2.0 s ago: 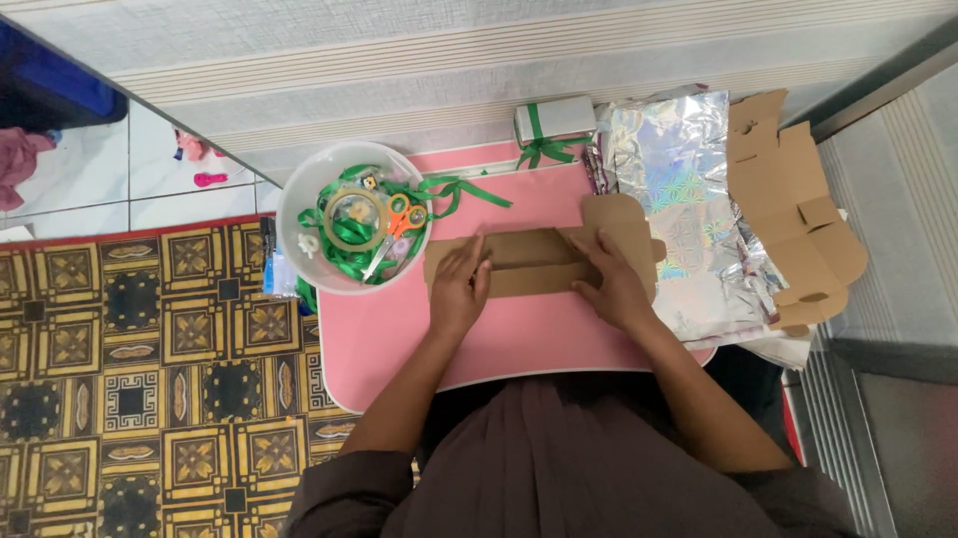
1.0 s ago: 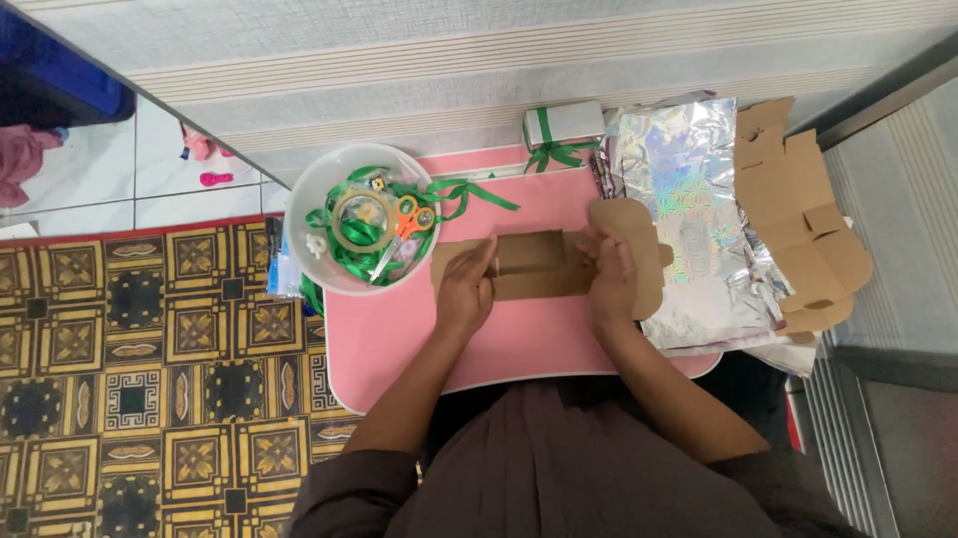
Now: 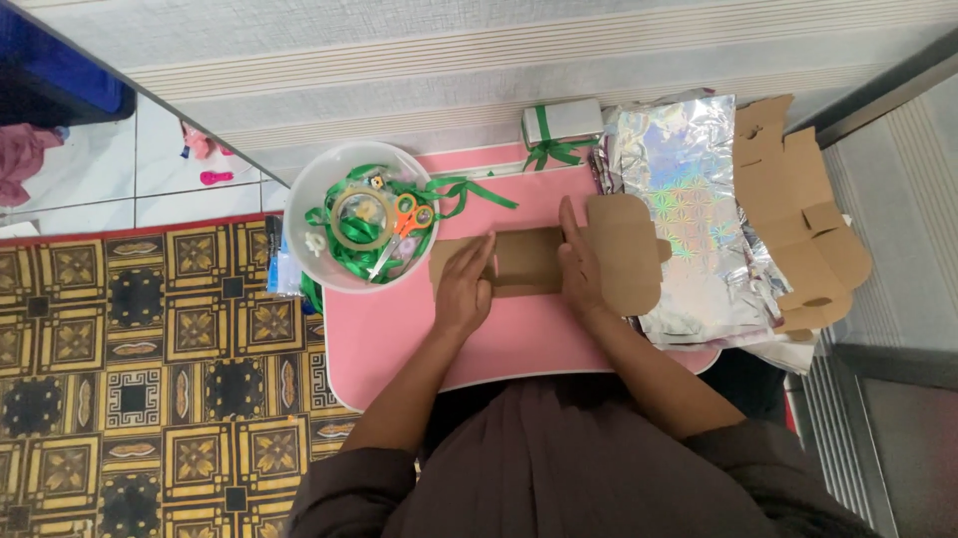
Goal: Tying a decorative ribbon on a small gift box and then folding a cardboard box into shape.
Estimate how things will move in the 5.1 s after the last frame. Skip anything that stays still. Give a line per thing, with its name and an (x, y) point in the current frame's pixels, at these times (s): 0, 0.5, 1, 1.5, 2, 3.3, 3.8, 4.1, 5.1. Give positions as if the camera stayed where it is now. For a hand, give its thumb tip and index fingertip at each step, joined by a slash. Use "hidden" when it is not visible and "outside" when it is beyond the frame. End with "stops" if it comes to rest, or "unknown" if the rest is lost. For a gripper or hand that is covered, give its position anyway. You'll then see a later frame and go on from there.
left hand: (479, 278)/(494, 234) (479, 263)/(475, 208) (498, 258)/(496, 201) (506, 253)/(501, 204) (503, 253)/(494, 201) (465, 295)/(437, 262) (478, 286)/(479, 259) (497, 277)/(504, 268) (519, 272)/(506, 221)
right hand: (565, 242)/(564, 204) (558, 247)/(555, 210) (559, 247)/(555, 209) (528, 259)/(551, 204) (507, 285)/(507, 231) (509, 290)/(502, 241) (508, 289)/(504, 240) (531, 267)/(525, 219) (521, 275)/(538, 213)

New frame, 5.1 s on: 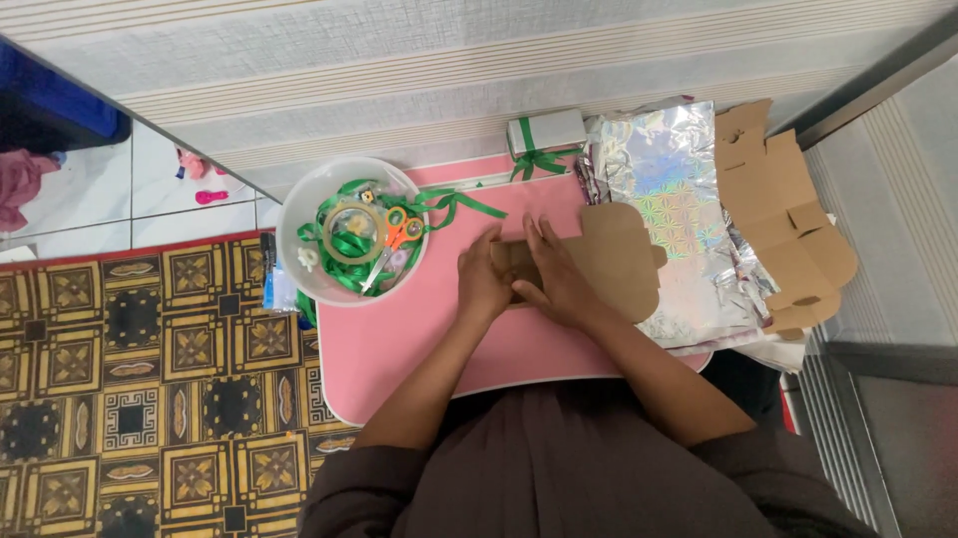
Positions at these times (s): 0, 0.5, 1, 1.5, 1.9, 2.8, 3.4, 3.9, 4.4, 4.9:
small brown cardboard box: (533, 269) (532, 270) (544, 270) (556, 270) (545, 259) (531, 237) (534, 235) (534, 235) (535, 226) (530, 227)
left hand: (512, 281)/(497, 230) (509, 280)/(500, 230) (507, 280)/(498, 229) (502, 276)/(500, 231) (491, 278)/(486, 243) (519, 292)/(493, 233) (521, 284)/(504, 244) (524, 279)/(510, 233) (526, 275)/(517, 234) (526, 277)/(501, 217)
right hand: (513, 284)/(527, 222) (514, 284)/(527, 223) (551, 271)/(573, 215) (641, 282)/(662, 234) (629, 274)/(658, 231) (568, 188)/(566, 171) (559, 199)/(555, 176) (560, 203)/(576, 168) (558, 221)/(571, 188) (559, 223)/(567, 195)

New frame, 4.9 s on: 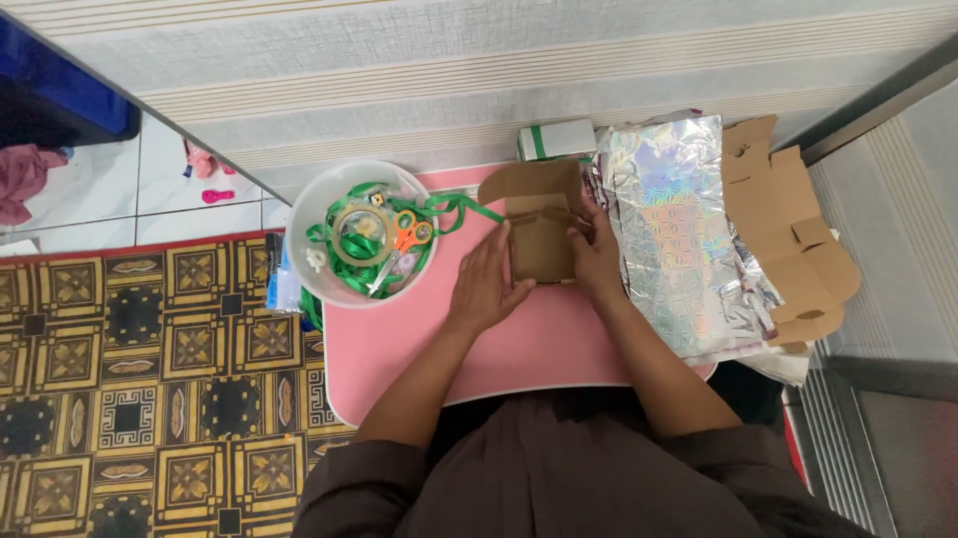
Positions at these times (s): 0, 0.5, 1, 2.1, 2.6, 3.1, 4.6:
left hand: (534, 281)/(511, 221) (533, 285)/(508, 214) (536, 289)/(509, 215) (537, 289)/(513, 217) (536, 285)/(508, 217) (535, 287)/(498, 219) (524, 260)/(506, 220)
right hand: (568, 228)/(576, 200) (578, 224)/(574, 215) (575, 224)/(563, 216) (569, 216)/(560, 196) (579, 218)/(579, 212) (595, 220)/(609, 223) (585, 234)/(577, 196)

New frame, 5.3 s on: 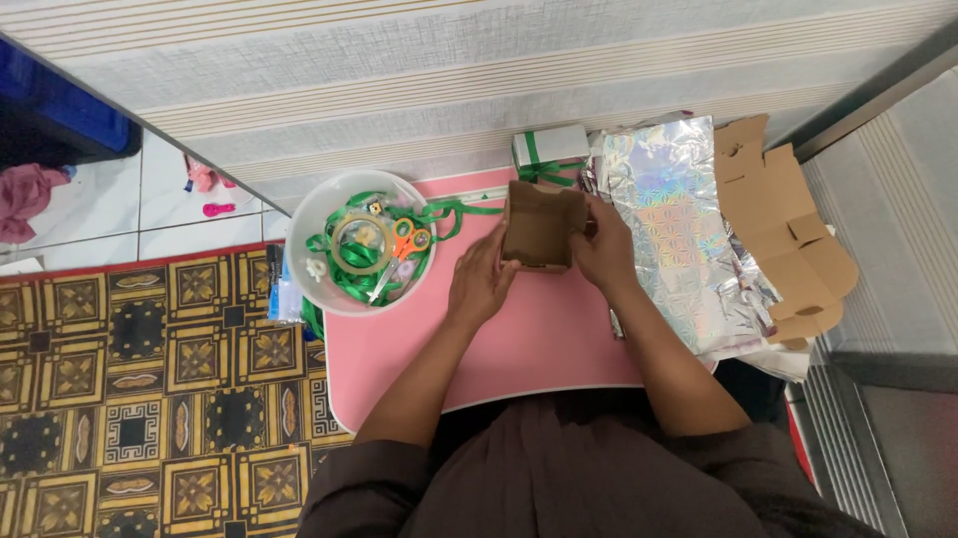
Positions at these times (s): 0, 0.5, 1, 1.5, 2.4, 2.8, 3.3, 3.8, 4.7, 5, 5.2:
blue and yellow trinket in clear wrapper: (374, 209) (374, 209) (374, 209) (374, 209) (375, 213) (375, 214) (364, 206) (392, 219) (500, 271) (526, 245) (534, 239)
left hand: (517, 261)/(507, 223) (518, 262)/(503, 226) (524, 265)/(504, 228) (501, 263)/(491, 232) (374, 215)/(363, 209) (385, 219)/(364, 213) (388, 204)/(381, 200) (379, 204)/(380, 212) (508, 276)/(497, 259) (528, 283)/(486, 233) (526, 282)/(492, 231)
right hand: (581, 235)/(577, 197) (569, 234)/(571, 192) (568, 229)/(583, 195) (552, 273)/(562, 265) (504, 291)/(503, 287) (506, 289)/(504, 287) (505, 289)/(504, 285) (504, 288)/(504, 286) (509, 276)/(511, 265) (540, 247)/(540, 240) (551, 238)/(550, 231)

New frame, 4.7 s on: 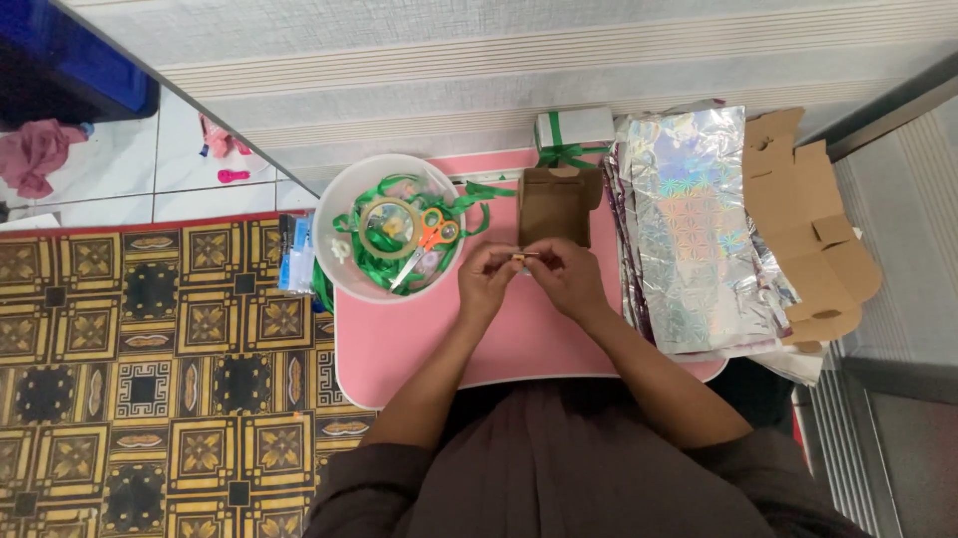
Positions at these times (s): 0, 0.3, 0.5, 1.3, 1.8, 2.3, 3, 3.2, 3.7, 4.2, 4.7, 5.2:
blue and yellow trinket in clear wrapper: (519, 257) (547, 233) (557, 226) (566, 227) (561, 234) (563, 235) stops
left hand: (527, 263)/(516, 246) (547, 271)/(508, 218) (545, 270)/(513, 216) (534, 255)/(543, 239) (534, 256)/(542, 246) (532, 256)/(542, 246) (533, 255)/(532, 239) (534, 256)/(532, 241) (531, 255)/(525, 232) (504, 252)/(514, 244) (396, 198)/(403, 187) (392, 196)/(394, 191)
right hand: (528, 263)/(530, 252) (562, 236)/(562, 229) (573, 226)/(573, 220) (581, 222)/(582, 219) (578, 228)/(570, 227) (577, 235)/(574, 238) (553, 268)/(553, 231) (552, 266)/(555, 234) (545, 273)/(543, 262) (520, 274)/(522, 271) (517, 276)/(519, 276) (514, 279)/(517, 277)

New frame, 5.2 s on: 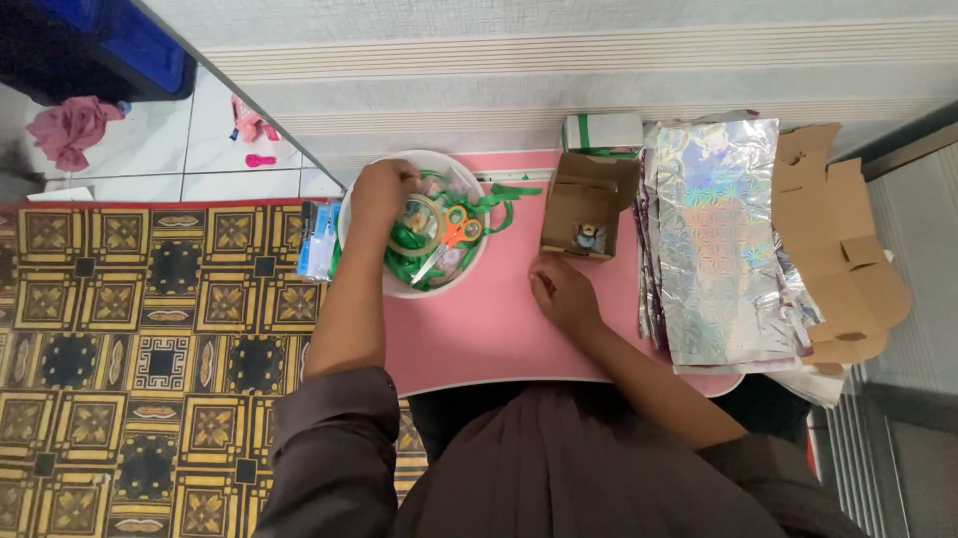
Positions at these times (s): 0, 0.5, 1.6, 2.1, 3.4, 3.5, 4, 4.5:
purple trinket in clear wrapper: hidden (440, 186) (535, 244) (563, 246) (584, 222) (582, 220) (560, 232) (560, 232)
left hand: (416, 188)/(418, 184) (451, 194)/(448, 184) (525, 254)/(528, 244) (553, 268)/(550, 244) (554, 258)/(545, 221) stops
right hand: (530, 278)/(532, 277) (529, 280)/(530, 279) (550, 280)/(539, 278) (578, 250)/(573, 254) (591, 215)/(591, 209) (589, 218)/(583, 211) (574, 224)/(570, 224) (585, 214)/(573, 211)

